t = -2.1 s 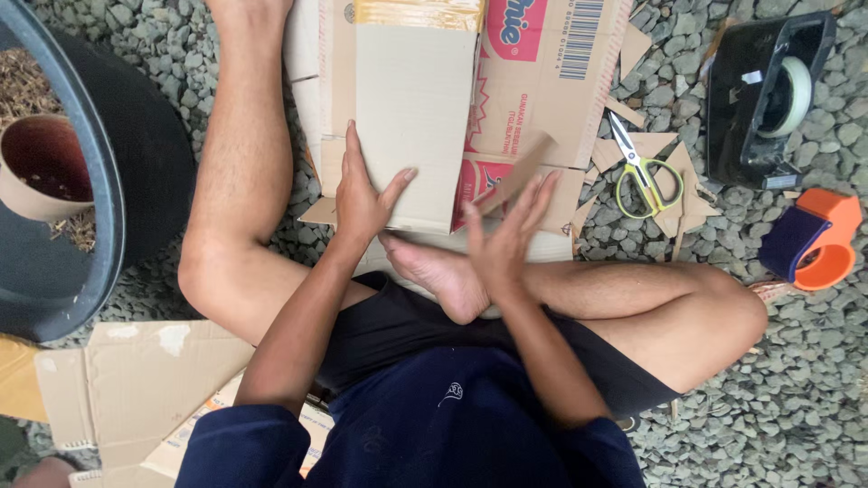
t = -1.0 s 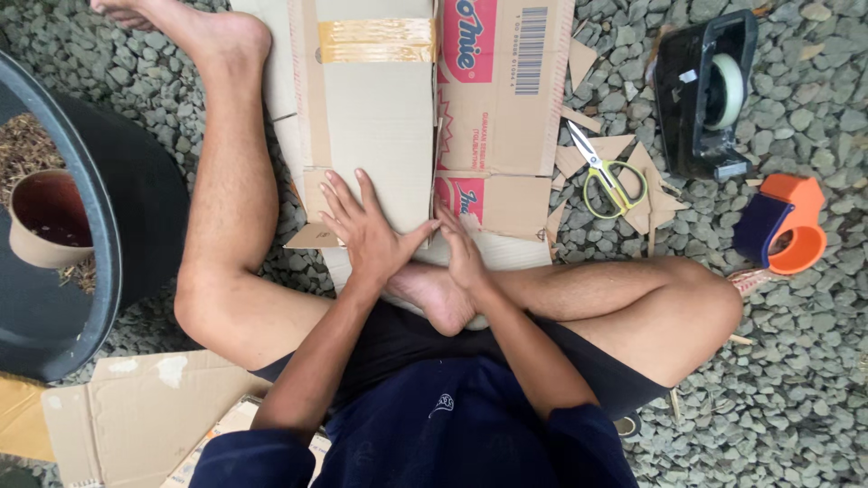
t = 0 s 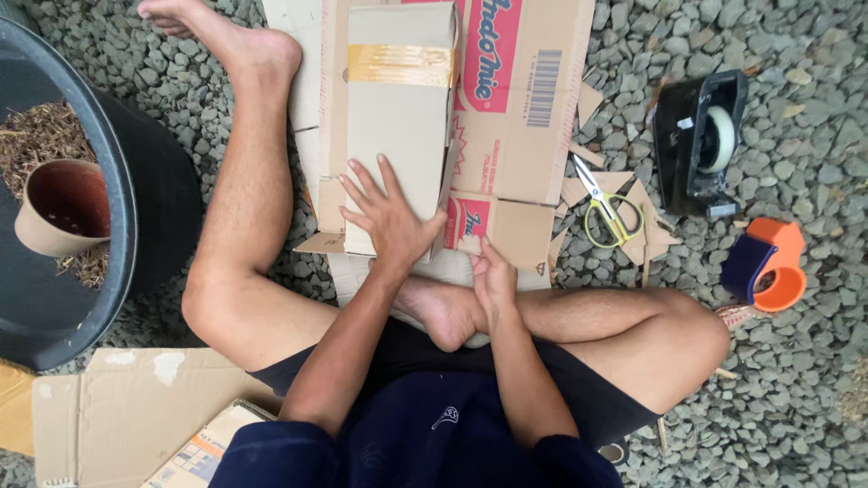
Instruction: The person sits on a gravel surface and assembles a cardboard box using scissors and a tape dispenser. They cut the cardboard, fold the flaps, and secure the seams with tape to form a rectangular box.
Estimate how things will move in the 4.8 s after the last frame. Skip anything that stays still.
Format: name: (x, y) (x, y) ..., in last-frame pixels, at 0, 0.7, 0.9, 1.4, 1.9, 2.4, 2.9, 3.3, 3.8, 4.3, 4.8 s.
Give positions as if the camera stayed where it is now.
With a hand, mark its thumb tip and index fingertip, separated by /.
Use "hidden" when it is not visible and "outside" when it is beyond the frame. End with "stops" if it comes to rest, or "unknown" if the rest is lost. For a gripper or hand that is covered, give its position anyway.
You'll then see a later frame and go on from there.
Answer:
printed Indomie cardboard sheet: (496, 136) (508, 118) (499, 106) (505, 103) (500, 109) (486, 100) (483, 96) (461, 57) (472, 57) (479, 60) (517, 65)
small taped cardboard box: (397, 131) (401, 125) (401, 115) (400, 115) (399, 125) (399, 128) (412, 125) (411, 126) (419, 113) (420, 112) (446, 116)
left hand: (444, 215)/(376, 159) (444, 209)/(377, 151) (445, 207)/(378, 149) (442, 205)/(378, 151) (447, 188)/(370, 135) (447, 186)/(391, 129) (415, 167)/(355, 130) (377, 140)/(362, 120) (376, 107)/(327, 100) (388, 98)/(384, 78) (400, 100)/(384, 73)
right hand: (485, 240)/(488, 225) (612, 273)/(550, 214) (586, 213)/(529, 194) (524, 199)/(511, 199) (496, 187)/(499, 183) (459, 194)/(458, 188) (487, 147)/(484, 148) (431, 124)/(482, 92) (433, 107)/(483, 76) (439, 108)/(484, 80) (557, 95)/(523, 103)

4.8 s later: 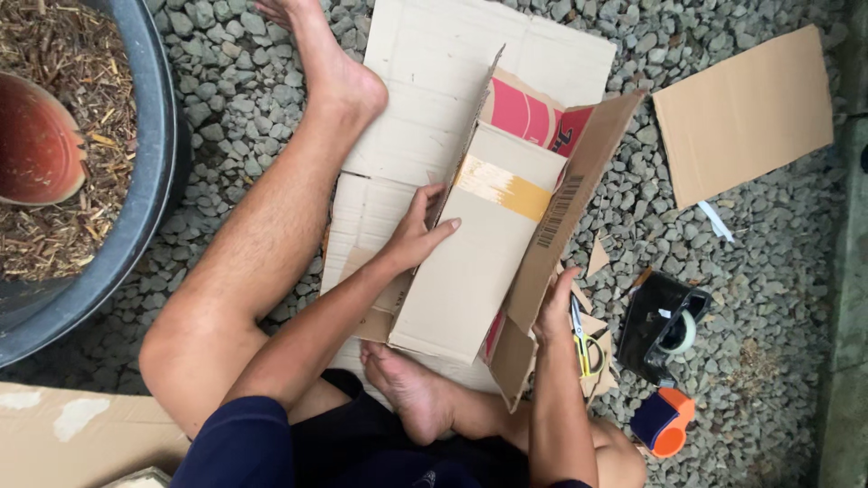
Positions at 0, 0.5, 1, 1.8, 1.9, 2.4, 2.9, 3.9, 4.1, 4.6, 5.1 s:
printed Indomie cardboard sheet: (556, 237) (554, 239) (559, 241) (536, 237) (537, 232) (511, 247) (530, 288) (500, 297) stops
small taped cardboard box: (477, 241) (493, 242) (497, 240) (429, 226) (419, 228) (536, 236) (558, 248) (503, 261) (497, 265) (473, 260) (474, 258)
left hand: (458, 220)/(444, 184) (471, 229)/(452, 194) (481, 230)/(447, 186) (527, 264)/(567, 208) (520, 266)/(561, 212) (522, 259)/(556, 202) (524, 274)/(584, 217) (479, 276)/(528, 231) (494, 314)/(518, 233) (477, 334)/(519, 241) (471, 332)/(521, 249)
right hand: (569, 268)/(533, 254) (566, 257)/(530, 242) (554, 258)/(523, 242) (514, 272)/(501, 243) (524, 271)/(502, 239) (520, 263)/(500, 260) (539, 295)/(520, 304) (489, 329)/(521, 290) (484, 336)/(510, 291) (498, 335)/(509, 287) (510, 358)/(536, 264)

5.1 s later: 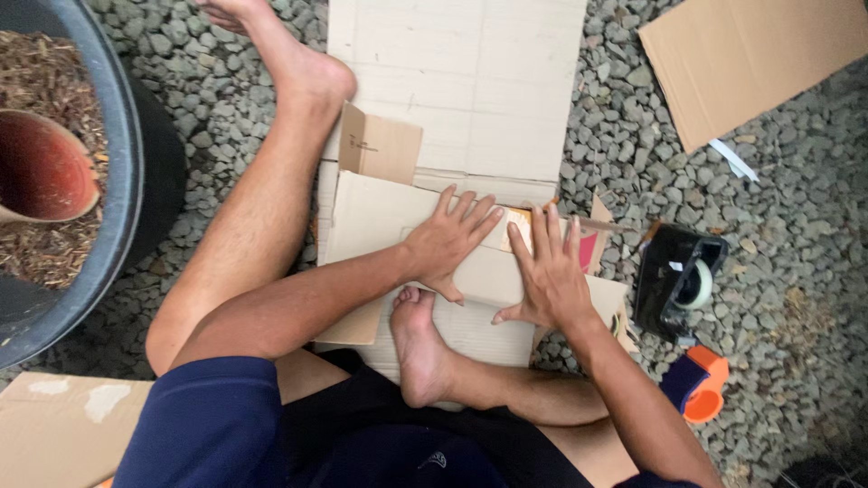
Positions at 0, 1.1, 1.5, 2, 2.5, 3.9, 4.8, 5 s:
printed Indomie cardboard sheet: (481, 264) (475, 257) (473, 253) (475, 259) (454, 260) (455, 260) (453, 259) (448, 262)
small taped cardboard box: (448, 224) (433, 220) (439, 219) (433, 222) (423, 220) (437, 228) (434, 226) (427, 223)
orange and blue tape dispenser: (694, 384) (694, 384) (708, 392) (738, 408) (530, 280) (510, 253) (513, 235) (512, 235)
left hand: (454, 301)/(495, 208) (474, 298)/(494, 206) (473, 302)/(487, 202) (489, 295)/(492, 208) (488, 276)/(497, 202) (512, 200)/(501, 199) (492, 207)/(504, 209) (463, 270)/(489, 206)
right hand: (498, 324)/(515, 222) (475, 278)/(510, 246) (637, 343)/(659, 353) (714, 410)/(733, 406) (512, 283)/(519, 276) (488, 266)/(505, 273) (498, 233)/(503, 250) (498, 231)/(503, 248)

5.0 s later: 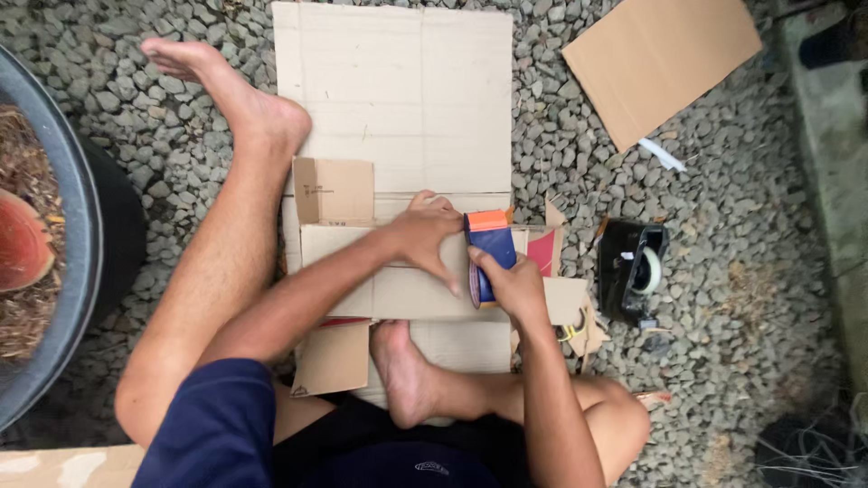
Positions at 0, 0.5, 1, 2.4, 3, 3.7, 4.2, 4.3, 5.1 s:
printed Indomie cardboard sheet: (431, 285) (420, 279) (433, 272) (441, 263) (434, 273) (430, 260) (440, 265) (441, 276) (405, 279)
small taped cardboard box: (407, 249) (394, 243) (399, 235) (407, 231) (414, 237) (404, 227) (416, 223) (415, 232) (376, 238)
orange and blue tape dispenser: (490, 252) (490, 248) (499, 275) (471, 364) (469, 340) (463, 337) (640, 394) (667, 401) (619, 450)
left hand: (447, 290)/(463, 228) (463, 321)/(457, 220) (469, 314)/(462, 218) (539, 283)/(530, 268) (499, 329)/(531, 288) (485, 316)/(517, 278) (479, 316)/(521, 289) (481, 362)/(505, 318) (305, 375)/(269, 355)
right hand: (476, 250)/(482, 265) (477, 246)/(481, 262) (489, 282)/(491, 295) (474, 370)/(481, 375) (470, 349)/(476, 360) (472, 331)/(468, 340) (622, 439)/(649, 437) (647, 446)/(669, 445) (347, 349)/(364, 333)

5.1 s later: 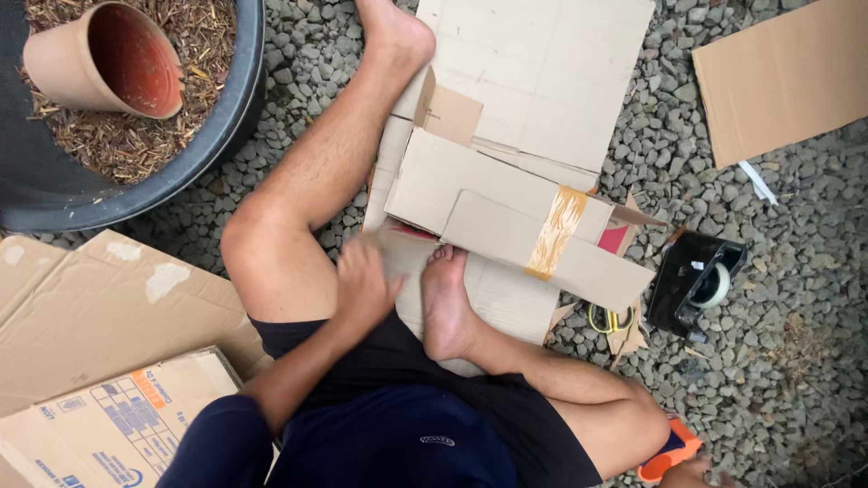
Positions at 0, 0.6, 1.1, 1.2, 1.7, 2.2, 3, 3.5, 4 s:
printed Indomie cardboard sheet: (509, 228) (520, 216) (536, 230) (538, 233) (562, 218) (570, 205) (574, 191) (576, 193) (580, 186)
small taped cardboard box: (495, 183) (510, 183) (525, 201) (531, 203) (544, 198) (554, 175) (559, 164) (565, 164) (568, 157)
orange and blue tape dispenser: (670, 451) (699, 458) stops
left hand: (403, 281)/(380, 253) (442, 210)/(438, 134) (475, 245)/(473, 166) (483, 246)/(483, 165) (500, 244)/(491, 169) (511, 227)/(505, 152) (501, 229)/(507, 150) (501, 238)/(522, 179) (513, 225)/(496, 214)
right hand: (440, 274)/(454, 269) (524, 248)/(530, 244) (529, 251)/(524, 250) (536, 249)/(527, 252) (571, 241)/(560, 227) (559, 238)/(561, 239) (456, 261)/(520, 220) (460, 250)/(536, 219) (476, 277)/(545, 221)

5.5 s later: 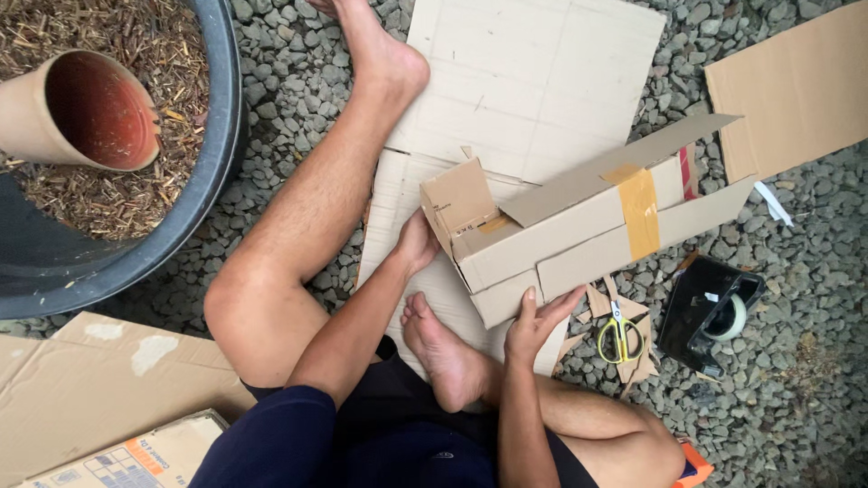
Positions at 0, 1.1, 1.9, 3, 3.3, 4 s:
printed Indomie cardboard sheet: (576, 230) (617, 249) (597, 225) (599, 233) (619, 237) (625, 240)
small taped cardboard box: (563, 233) (518, 320) (516, 325) (494, 311) (504, 309) hidden
yellow-handled scissors: (618, 332) (618, 332) (618, 332) (608, 313) (611, 326) (558, 379)
left hand: (431, 199)/(456, 196) (501, 295)/(521, 279) (388, 311)/(351, 276) (479, 371)/(439, 287) (476, 354)/(442, 277) (481, 373)/(451, 281)
right hand: (532, 293)/(581, 284) (545, 331)/(532, 307) (647, 359)/(666, 355) (604, 337)/(622, 329) (601, 344)/(624, 345) (568, 425)/(578, 387)

